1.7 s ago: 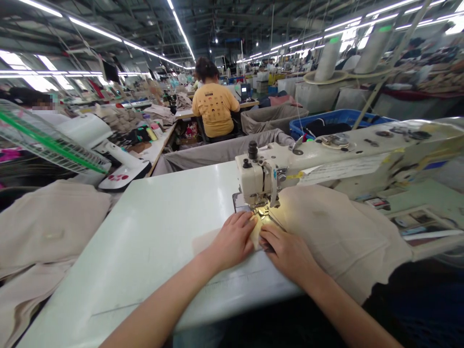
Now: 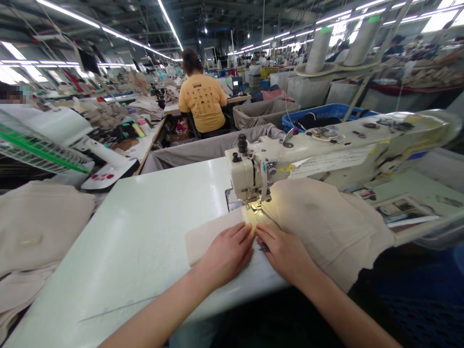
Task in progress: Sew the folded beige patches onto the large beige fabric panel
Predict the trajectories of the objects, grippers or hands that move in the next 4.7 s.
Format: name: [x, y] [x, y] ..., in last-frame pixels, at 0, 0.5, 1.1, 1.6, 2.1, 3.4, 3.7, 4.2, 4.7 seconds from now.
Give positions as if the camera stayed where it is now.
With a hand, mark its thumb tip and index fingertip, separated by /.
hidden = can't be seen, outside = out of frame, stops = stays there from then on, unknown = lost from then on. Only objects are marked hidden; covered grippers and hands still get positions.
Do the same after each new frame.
folded beige fabric patch: [219, 229] [218, 222] [218, 212] [216, 206] [215, 203] [218, 251] [234, 231] [238, 234] [214, 234]
small metal thread snips: [262, 246] hidden hidden hidden hidden [268, 243] [278, 241] [270, 249] [267, 249]
left hand: [252, 248]/[258, 233] [251, 240]/[254, 229] [248, 227]/[251, 221] [245, 217]/[249, 212] [244, 215]/[248, 210] [225, 229]/[236, 227] [208, 231]/[203, 232] [224, 233]/[226, 232] [251, 231]/[253, 219]
right hand: [266, 244]/[254, 235] [261, 234]/[252, 230] [257, 229]/[250, 224] [258, 240]/[251, 231] [258, 240]/[250, 230] [271, 240]/[260, 230] [279, 242]/[264, 231] [279, 249]/[260, 245] [273, 246]/[255, 239]

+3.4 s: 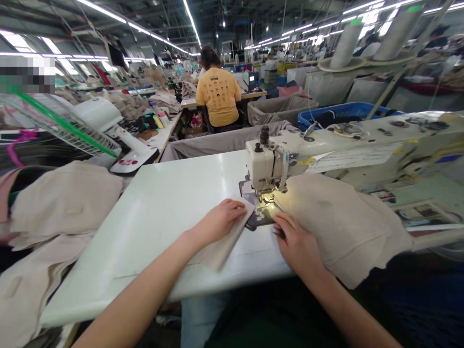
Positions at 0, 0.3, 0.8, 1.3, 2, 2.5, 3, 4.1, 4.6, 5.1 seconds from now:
folded beige fabric patch: [231, 235] [246, 218] [250, 222] [228, 219] [227, 215] [233, 212] [233, 194] [229, 187] stops
small metal thread snips: [279, 232] [290, 231] [281, 237] [277, 237] [274, 235] [275, 239] hidden hidden hidden hidden
left hand: [239, 214]/[248, 215] [222, 215]/[217, 216] [238, 219]/[239, 218] [263, 220]/[265, 209] [263, 218]/[264, 207] [262, 229]/[267, 223] [261, 215]/[260, 216] [259, 206]/[263, 201] stops
right hand: [281, 230]/[271, 219] [290, 232]/[276, 220] [289, 239]/[271, 233] [283, 236]/[266, 228] [282, 232]/[265, 225] [282, 236]/[265, 222] [272, 219]/[260, 212] [273, 226]/[261, 215] stops

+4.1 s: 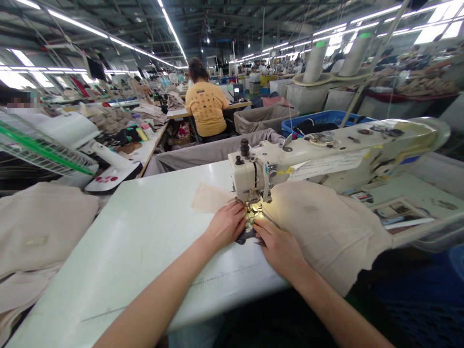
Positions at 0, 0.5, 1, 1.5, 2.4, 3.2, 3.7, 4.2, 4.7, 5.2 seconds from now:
folded beige fabric patch: [216, 200] [214, 200] [213, 201] [208, 208] [221, 233] [227, 230] [226, 231] [226, 230] [218, 259] [225, 280]
small metal thread snips: hidden hidden hidden hidden hidden [251, 213] [250, 214] [249, 212] [269, 235] [271, 227]
left hand: [248, 219]/[251, 213] [247, 219]/[250, 212] [246, 220]/[250, 214] [239, 234]/[244, 223] [243, 213]/[243, 211] [241, 210]/[243, 211] [240, 211]/[243, 212] [239, 213]/[241, 213] [240, 223]/[237, 225] [226, 224]/[225, 231]
right hand: [263, 238]/[251, 227] [263, 238]/[251, 228] [262, 237]/[250, 228] [262, 238]/[250, 229] [263, 238]/[253, 230] [254, 219]/[252, 212] [252, 216]/[250, 209] [251, 214]/[250, 211] [254, 231]/[268, 239] [251, 230]/[257, 239]

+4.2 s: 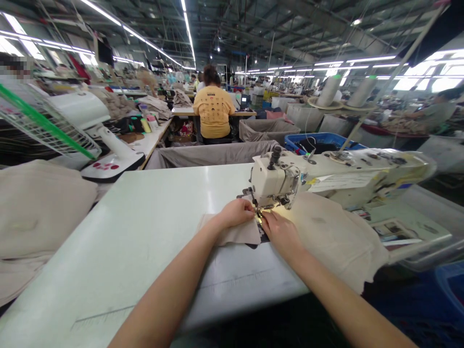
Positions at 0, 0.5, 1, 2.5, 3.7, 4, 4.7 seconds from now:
folded beige fabric patch: [236, 232] [235, 260] [242, 281] [266, 266] [260, 228] [260, 227] [259, 220]
small metal thread snips: [260, 217] [286, 239] [287, 232] [273, 247] [269, 238] [280, 245] [278, 253]
left hand: [250, 216]/[252, 217] [258, 225]/[253, 227] [246, 225]/[242, 232] [265, 239]/[263, 220] [266, 242]/[267, 237] [260, 238]/[266, 229] [260, 242]/[266, 234]
right hand: [264, 219]/[261, 216] [273, 234]/[284, 244] [269, 233]/[271, 244] [270, 242]/[262, 237] [273, 238]/[263, 233] [278, 245]/[275, 245] [279, 251]/[274, 251]

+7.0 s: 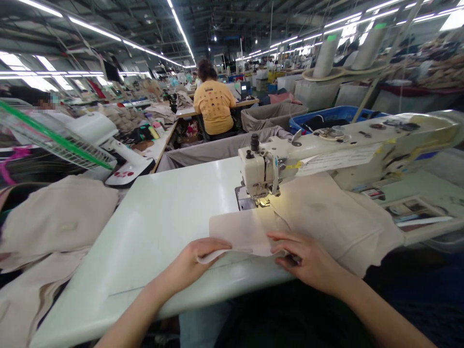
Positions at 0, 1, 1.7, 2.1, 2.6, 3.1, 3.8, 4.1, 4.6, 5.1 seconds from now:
folded beige fabric patch: [243, 237] [243, 239] [245, 241] [244, 241] [245, 241] [242, 239] [241, 239] [241, 240] [244, 230] [247, 218]
small metal thread snips: [291, 256] [285, 240] [286, 243] [286, 243] [287, 243] [285, 239] [282, 237] [282, 238] [272, 240] [262, 239]
left hand: [224, 254]/[232, 251] [212, 245]/[220, 241] [214, 244]/[221, 241] [214, 245]/[221, 241] [214, 245]/[221, 241] [214, 238]/[219, 240] [215, 239]/[219, 241] [215, 240]/[219, 241] [217, 227]/[221, 229] [252, 203]/[249, 197]
right hand: [280, 259]/[272, 257] [270, 237]/[271, 238] [270, 239]/[274, 241] [270, 239]/[273, 241] [271, 240]/[275, 241] [270, 232]/[270, 236] [271, 233]/[269, 238] [270, 232]/[268, 238] [272, 238]/[268, 235] [259, 237]/[258, 230]

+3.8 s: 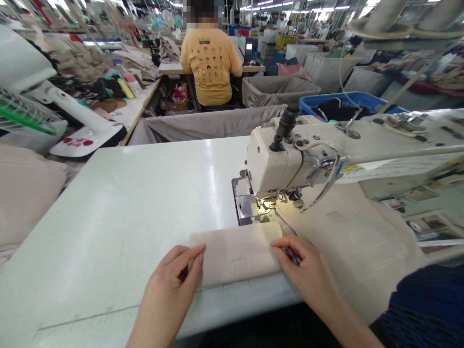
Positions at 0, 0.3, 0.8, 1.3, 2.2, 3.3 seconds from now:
folded beige fabric patch: [237, 253] [237, 254] [240, 238] [245, 221] [245, 220] [243, 200]
small metal thread snips: [291, 255] [290, 254] [275, 254] [263, 253] [263, 246] [263, 244]
left hand: [201, 256]/[206, 253] [203, 256]/[207, 252] [204, 231]/[210, 232] [252, 202]/[248, 192] [252, 198]/[250, 189] [255, 218]/[261, 210]
right hand: [277, 248]/[272, 252] [274, 245]/[270, 250] [275, 251]/[271, 247] [260, 250]/[259, 240] [260, 243]/[262, 238] [263, 243]/[257, 225]

